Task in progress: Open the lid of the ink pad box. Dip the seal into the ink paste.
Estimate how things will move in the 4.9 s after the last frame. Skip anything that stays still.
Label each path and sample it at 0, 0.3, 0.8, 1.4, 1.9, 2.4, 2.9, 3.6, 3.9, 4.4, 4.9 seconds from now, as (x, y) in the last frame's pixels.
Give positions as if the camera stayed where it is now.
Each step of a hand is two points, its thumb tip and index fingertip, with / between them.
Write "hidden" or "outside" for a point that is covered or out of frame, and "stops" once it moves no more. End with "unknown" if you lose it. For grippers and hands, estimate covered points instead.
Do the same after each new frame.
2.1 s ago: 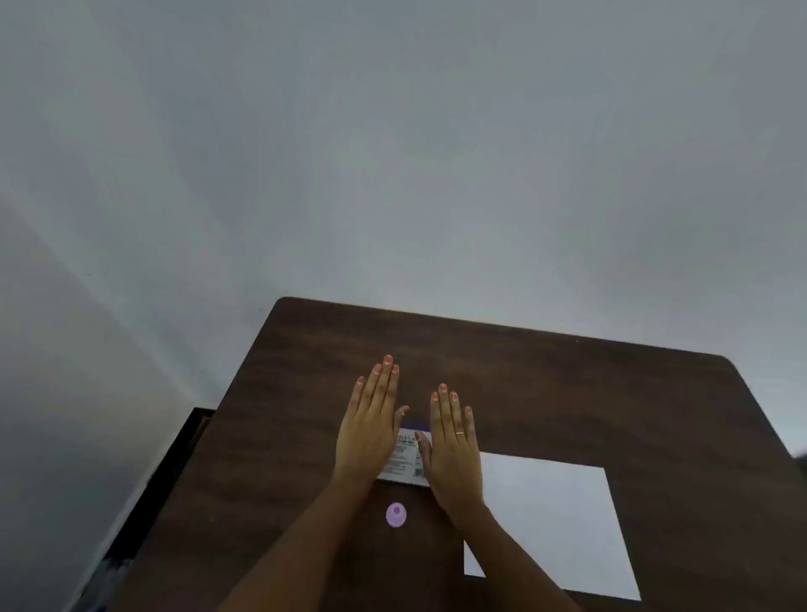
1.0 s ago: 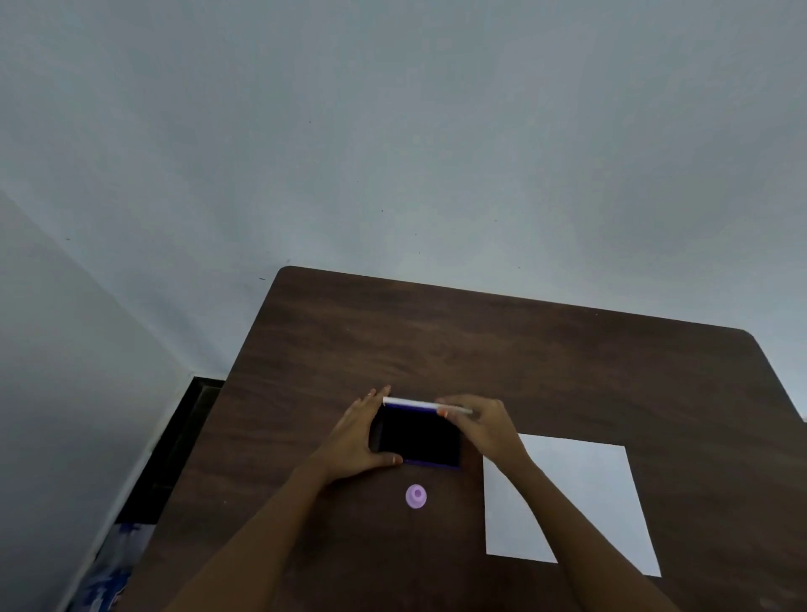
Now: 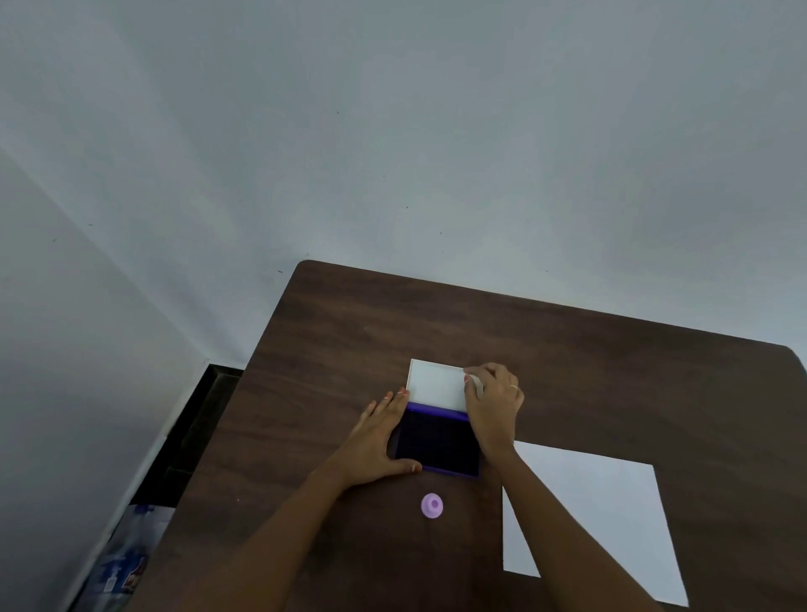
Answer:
small pink seal stamp: (432, 505) (432, 505) (434, 507) (474, 510) (506, 487) (477, 466) (434, 428) (417, 428) (416, 428) (421, 424) (525, 443)
stamp cap with yellow smiley face: hidden hidden hidden (456, 512) (438, 533) stops
left hand: (423, 462)/(408, 387) (413, 464)/(398, 402) (403, 502)/(397, 469) (461, 524)/(456, 504) (445, 539)/(449, 510) (430, 497)/(424, 471) (406, 453)/(399, 416) (421, 462)/(403, 396) (422, 460)/(405, 396) (421, 462)/(403, 398) (435, 441)/(421, 398)
right hand: (472, 377)/(469, 374) (453, 444)/(448, 434) (429, 503)/(429, 492) (465, 504)/(463, 493) (506, 488)/(497, 480) (484, 462)/(479, 450) (436, 424)/(433, 408) (417, 438)/(414, 412) (416, 434)/(412, 411) (429, 417)/(430, 407) (534, 446)/(525, 439)

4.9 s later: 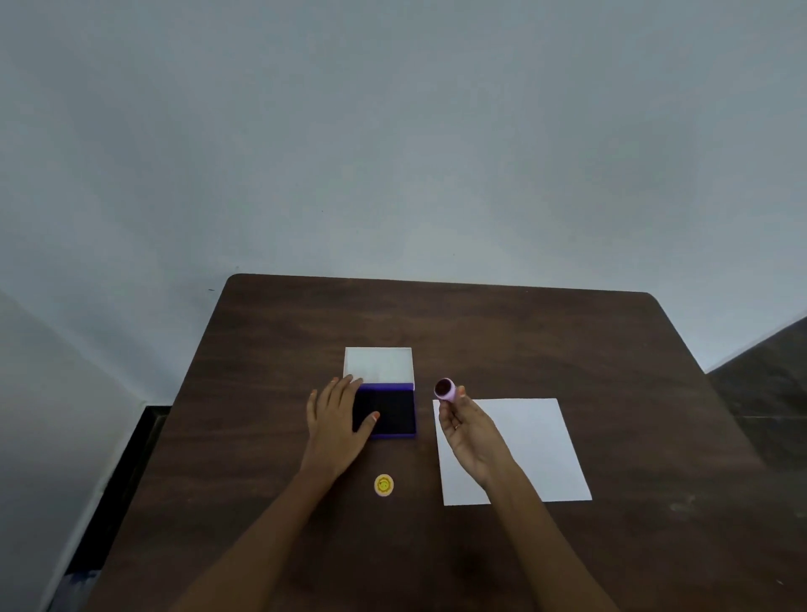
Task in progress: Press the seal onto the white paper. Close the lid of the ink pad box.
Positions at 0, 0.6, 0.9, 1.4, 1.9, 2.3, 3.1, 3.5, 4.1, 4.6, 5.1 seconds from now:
small pink seal stamp: (445, 390) (547, 398) (585, 401) (557, 399) (551, 406) (548, 408) (549, 409) (590, 395) (610, 421) (528, 430) (421, 466)
left hand: (373, 409)/(357, 375) (507, 429)/(504, 400) (556, 435)/(531, 388) (569, 451)/(533, 393) (568, 451)/(533, 396) (568, 453)/(532, 403) (567, 454)/(532, 404) (565, 450)/(529, 391) (566, 448)/(533, 387) (428, 436)/(422, 411) (390, 501)/(381, 453)
right hand: (453, 391)/(446, 387) (553, 400)/(546, 391) (589, 398)/(586, 393) (558, 396)/(558, 394) (551, 405)/(550, 398) (554, 410)/(550, 401) (550, 414)/(551, 405) (597, 398)/(594, 393) (612, 426)/(611, 420) (528, 428)/(523, 425) (426, 462)/(420, 459)

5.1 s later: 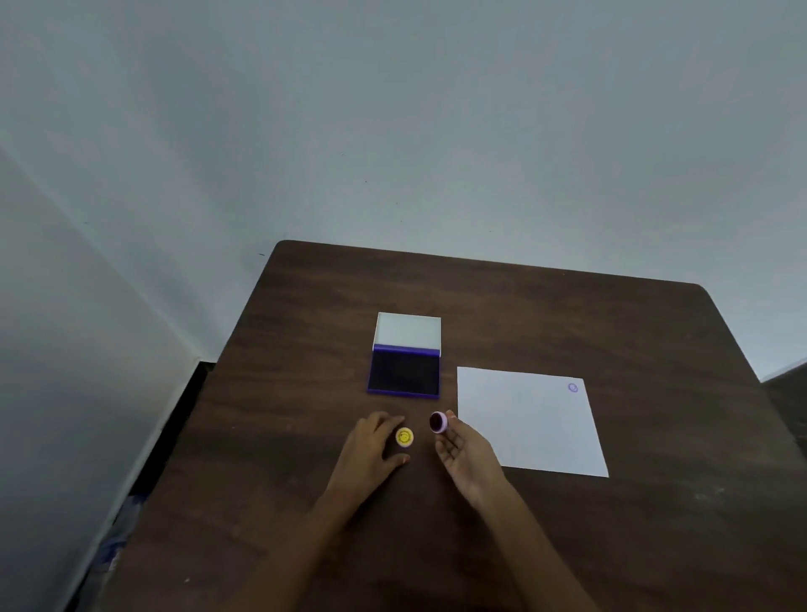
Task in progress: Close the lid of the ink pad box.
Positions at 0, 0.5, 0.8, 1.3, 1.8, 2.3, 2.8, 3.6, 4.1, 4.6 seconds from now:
purple ink pad box with white hinged lid: (406, 353) (406, 353) (406, 353) (406, 353) (406, 353) (406, 353) (406, 353) (406, 351) (404, 369) (403, 371)
small pink seal stamp: (439, 423) (440, 421) (438, 415) (440, 413) (432, 410) (409, 432) stops
stamp cap with yellow smiley face: (403, 437) (402, 419) (421, 421) (428, 416) (422, 414) hidden hidden hidden hidden hidden
left hand: (407, 452)/(403, 409) (403, 423)/(402, 415) (422, 422)/(425, 418) (430, 419)/(439, 411) (426, 418)/(428, 415) (366, 388)/(371, 382) (362, 345)/(358, 332) (374, 315)/(369, 314) (379, 373)/(371, 360) (373, 398)/(370, 377)
right hand: (443, 419)/(439, 417) (447, 418)/(442, 413) (444, 406)/(440, 404) (429, 408)/(431, 408) (423, 407)/(429, 406) (401, 430)/(405, 421) (441, 352)/(444, 345) (438, 316)/(442, 316) (435, 376)/(436, 366) (439, 396)/(435, 379)

